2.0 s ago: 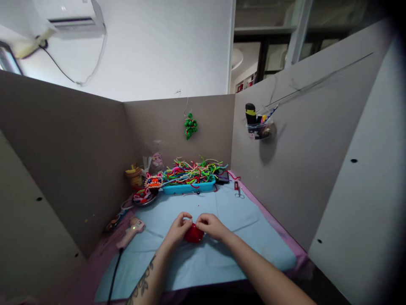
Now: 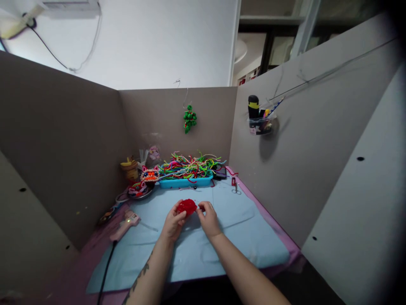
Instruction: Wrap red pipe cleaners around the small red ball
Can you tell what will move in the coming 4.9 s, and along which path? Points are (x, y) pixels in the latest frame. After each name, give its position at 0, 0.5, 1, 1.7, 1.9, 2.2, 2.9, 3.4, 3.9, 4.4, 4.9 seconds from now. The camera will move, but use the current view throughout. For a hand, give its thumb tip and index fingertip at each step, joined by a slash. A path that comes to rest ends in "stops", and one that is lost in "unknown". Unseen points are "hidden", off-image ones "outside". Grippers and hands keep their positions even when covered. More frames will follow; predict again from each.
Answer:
left hand: (187, 211)/(183, 201) (187, 211)/(182, 200) (184, 210)/(180, 199) (182, 210)/(180, 199) (180, 208)/(178, 199) (180, 208)/(176, 199) (183, 210)/(179, 200) (180, 208)/(174, 199) (184, 210)/(178, 200) (183, 210)/(178, 199) (187, 212)/(184, 201)
right hand: (198, 210)/(198, 208) (205, 205)/(204, 205) (204, 205)/(206, 204) (206, 204)/(209, 200) (207, 203)/(210, 200) (207, 204)/(210, 200) (203, 205)/(204, 202) (193, 212)/(195, 209) (202, 206)/(203, 203) (190, 214)/(193, 214) (189, 214)/(188, 211)

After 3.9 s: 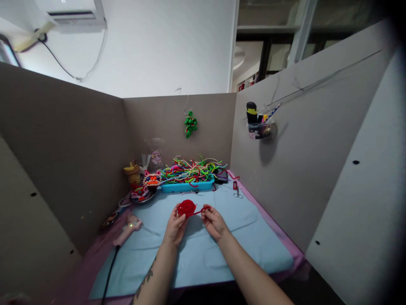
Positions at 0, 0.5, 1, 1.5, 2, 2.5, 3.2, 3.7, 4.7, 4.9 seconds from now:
left hand: (186, 214)/(180, 204) (185, 214)/(180, 203) (189, 216)/(186, 205) (192, 217)/(186, 207) (193, 216)/(184, 206) (194, 217)/(186, 208) (190, 214)/(182, 207) stops
right hand: (204, 210)/(205, 207) (192, 218)/(195, 219) (191, 218)/(190, 215) (195, 217)/(199, 214) (194, 216)/(196, 218) (200, 213)/(200, 216) (203, 215)/(205, 206) (198, 217)/(195, 217) (209, 209)/(209, 211) (209, 210)/(210, 212)

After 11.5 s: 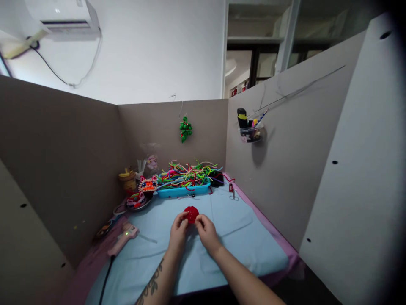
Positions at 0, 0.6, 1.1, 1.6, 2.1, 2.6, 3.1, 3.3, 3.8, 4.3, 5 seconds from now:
red pipe cleaner ball: (191, 215) (190, 218) (188, 216) (191, 219) (190, 219) (191, 213) (191, 227) (193, 229) (189, 226) (192, 228) (197, 233)
left hand: (189, 219)/(187, 215) (189, 219)/(188, 216) (188, 220)/(187, 215) (189, 219)/(188, 214) (189, 219)/(187, 214) (191, 219)/(193, 216) (189, 222)/(189, 214) (193, 225)/(194, 225) (187, 222)/(188, 222) (193, 224)/(192, 225) (198, 228)/(198, 230)
right hand: (197, 220)/(196, 225) (199, 218)/(198, 216) (199, 222)/(196, 223) (199, 224)/(196, 226) (196, 223)/(196, 222) (197, 220)/(196, 222) (203, 221)/(200, 223) (202, 220)/(200, 223) (204, 217)/(204, 222) (201, 220)/(199, 222) (197, 223)/(195, 221)

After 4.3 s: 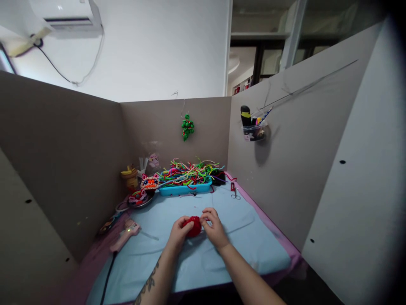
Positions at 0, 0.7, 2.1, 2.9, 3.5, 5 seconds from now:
red pipe cleaner ball: (193, 226) (197, 231) (195, 231) (198, 233) (196, 229) (189, 217)
left hand: (194, 223)/(193, 223) (199, 226)/(199, 228) (192, 219)/(191, 226) (196, 222)/(197, 227) (192, 219)/(193, 224) (186, 217)/(184, 209)

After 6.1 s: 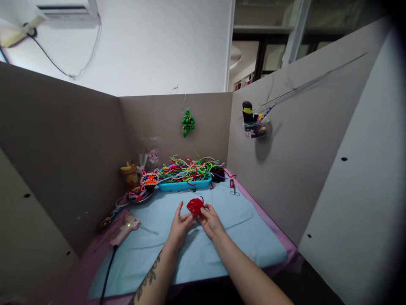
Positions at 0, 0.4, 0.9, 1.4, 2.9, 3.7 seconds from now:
right hand: (200, 209)/(205, 207) (194, 212)/(197, 211) (193, 217)/(192, 210) (197, 213)/(196, 211) (195, 216)/(193, 217) (196, 216)/(192, 215)

